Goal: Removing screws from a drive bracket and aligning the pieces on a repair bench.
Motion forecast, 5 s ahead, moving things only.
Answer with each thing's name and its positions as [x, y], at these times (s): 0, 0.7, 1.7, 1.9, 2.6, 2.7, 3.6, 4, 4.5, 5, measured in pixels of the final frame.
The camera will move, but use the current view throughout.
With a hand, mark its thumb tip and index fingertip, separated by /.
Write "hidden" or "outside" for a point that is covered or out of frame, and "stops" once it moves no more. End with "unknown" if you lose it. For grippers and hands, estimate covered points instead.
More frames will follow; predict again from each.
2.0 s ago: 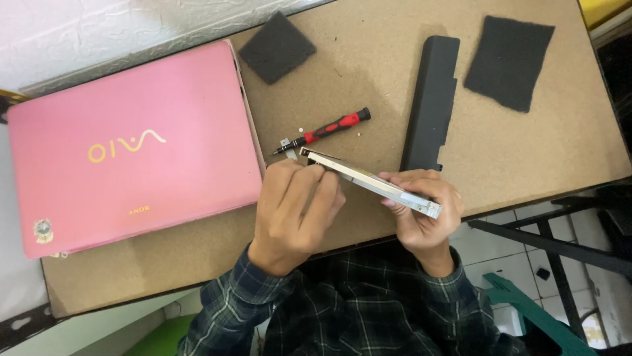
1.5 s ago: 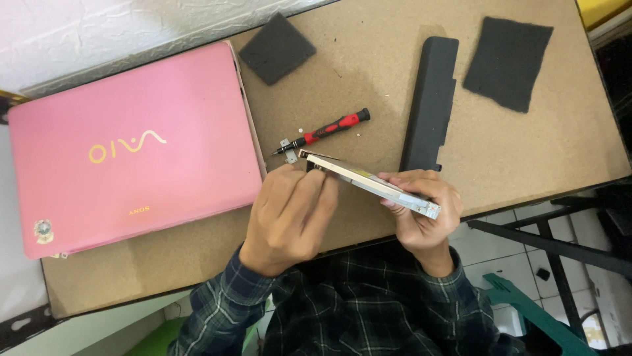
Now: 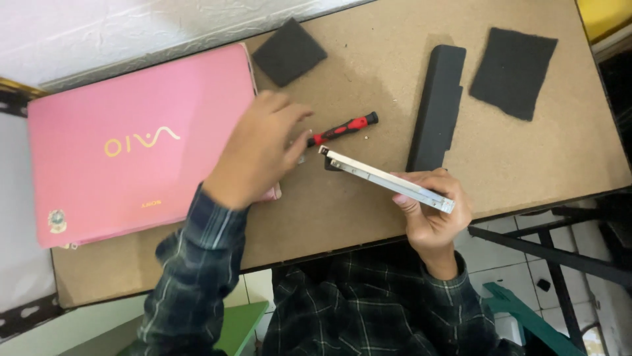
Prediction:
red and black screwdriver: [334, 133] [275, 65] [269, 173] [268, 174] [273, 179] [271, 179] [273, 180] [272, 175] [266, 171] [279, 163]
left hand: [301, 133]/[309, 115] [283, 96]/[278, 72] [298, 180]/[266, 164] [299, 181]/[268, 165] [304, 185]/[275, 168] [302, 185]/[274, 169] [306, 187]/[277, 168] [304, 183]/[273, 165] [299, 175]/[266, 162] [304, 170]/[276, 153]
right hand: [391, 188]/[412, 186] [396, 192]/[415, 184] [395, 189]/[414, 183] [394, 188]/[414, 184] [394, 188]/[414, 184] [394, 188]/[414, 184] [392, 189]/[413, 183] [392, 188]/[414, 182] [393, 184]/[424, 182] [417, 179]/[392, 176]

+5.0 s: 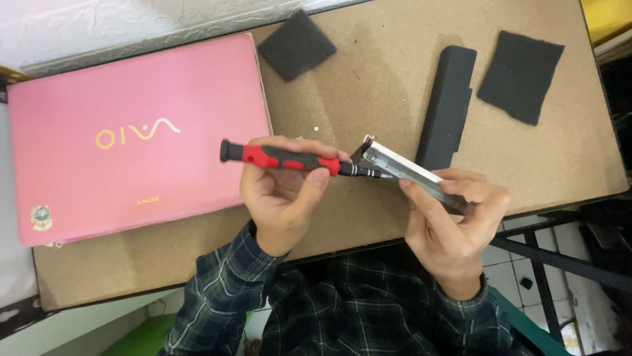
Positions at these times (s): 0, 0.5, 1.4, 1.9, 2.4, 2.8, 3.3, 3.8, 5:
red and black screwdriver: [304, 162] [307, 145] [305, 171] [302, 160] [306, 161] [307, 169] [307, 175] [308, 181] [304, 192]
left hand: [325, 170]/[297, 152] [315, 150]/[300, 133] [327, 174]/[295, 164] [319, 159]/[295, 154] [322, 159]/[303, 156] [327, 166]/[298, 169] [331, 173]/[300, 172] [333, 183]/[294, 178] [333, 193]/[291, 185]
right hand: [432, 181]/[410, 178] [433, 181]/[412, 178] [429, 182]/[405, 177] [430, 185]/[404, 176] [426, 182]/[404, 177] [425, 181]/[402, 176] [424, 185]/[401, 175] [424, 185]/[399, 173] [418, 185]/[395, 173]

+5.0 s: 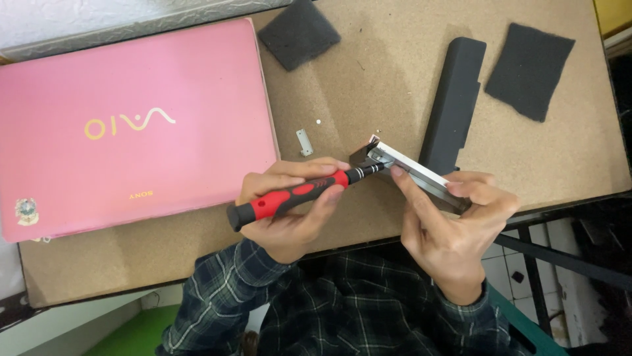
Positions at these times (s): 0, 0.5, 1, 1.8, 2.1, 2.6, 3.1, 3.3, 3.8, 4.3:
red and black screwdriver: [311, 189] [306, 189] [313, 201] [261, 170] [335, 144] [368, 201] [371, 207] [371, 209] [365, 213] [371, 212]
left hand: [341, 190]/[298, 182] [334, 187]/[291, 181] [343, 201]/[305, 191] [284, 174]/[276, 158] [357, 146]/[358, 145] [388, 172]/[395, 168] [383, 170]/[392, 168] [381, 170]/[390, 169] [377, 174]/[392, 165] [379, 169]/[396, 163]
right hand: [426, 182]/[404, 169] [427, 178]/[402, 166] [422, 179]/[403, 168] [420, 180]/[402, 163] [419, 176]/[410, 157] [419, 183]/[410, 164] [422, 176]/[414, 170] stops

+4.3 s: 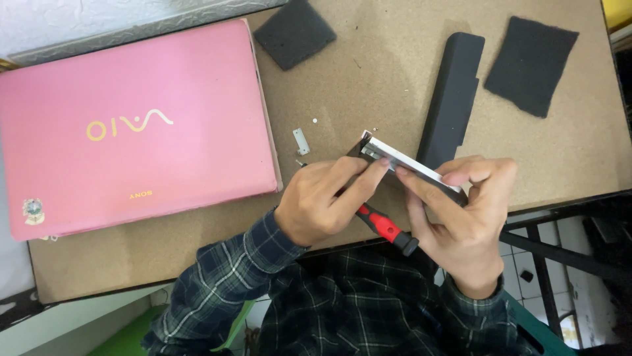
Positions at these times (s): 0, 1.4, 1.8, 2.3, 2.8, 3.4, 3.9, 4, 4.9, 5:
red and black screwdriver: [360, 209] [359, 208] [354, 205] [351, 203] [284, 203] [306, 193] [308, 192] [308, 193] [313, 200] [314, 200]
left hand: [369, 166]/[384, 160] [372, 174]/[384, 163] [374, 174]/[384, 164] [372, 172]/[382, 165] [277, 227]/[338, 167] [347, 182]/[336, 172] [351, 180]/[341, 173] [352, 180]/[342, 172] [357, 183]/[345, 180] [358, 185]/[342, 182]

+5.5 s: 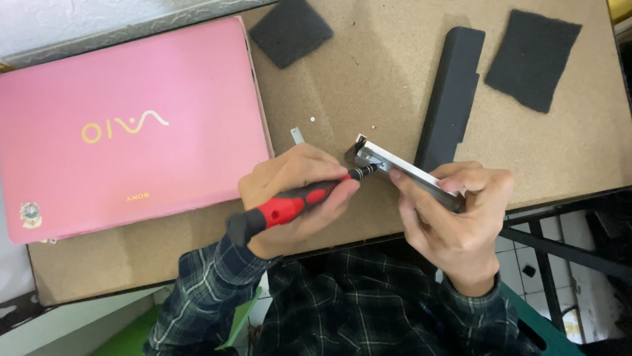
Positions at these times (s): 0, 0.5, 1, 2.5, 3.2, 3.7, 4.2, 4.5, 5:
red and black screwdriver: [310, 197] [326, 164] [338, 167] [353, 168] [340, 167] [342, 167] [343, 167] [346, 177] [355, 226]
left hand: [359, 181]/[343, 178] [376, 161]/[361, 154] [389, 160]/[368, 158] [396, 160]/[372, 162] [393, 159]/[371, 160] [393, 161]/[368, 162] [393, 161]/[369, 162] [396, 169]/[370, 167] [395, 204]/[377, 189]

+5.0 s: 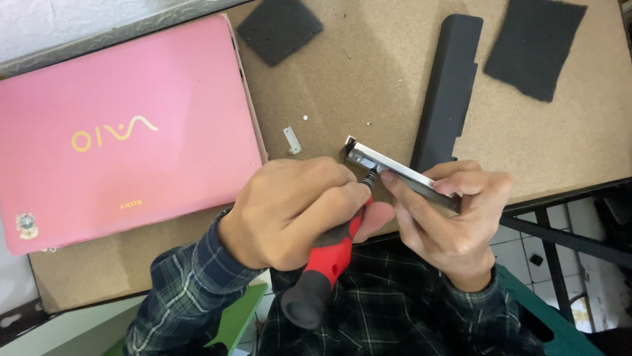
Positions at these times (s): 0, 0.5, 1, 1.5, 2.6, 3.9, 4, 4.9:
red and black screwdriver: [341, 235] [340, 231] [341, 231] [360, 197] [347, 165] [294, 214] [295, 209] [304, 225]
left hand: [382, 211]/[363, 196] [380, 207]/[362, 192] [382, 206]/[357, 197] [400, 189]/[360, 185] [366, 178]/[372, 178] [322, 222]/[304, 212] [324, 215]/[307, 205] [328, 225]/[307, 224]
right hand: [398, 182]/[395, 172] [397, 182]/[395, 172] [396, 183]/[395, 173] [403, 186]/[403, 188] [403, 178]/[389, 174] [406, 171]/[397, 169] [402, 171]/[395, 170] [400, 171]/[394, 168]

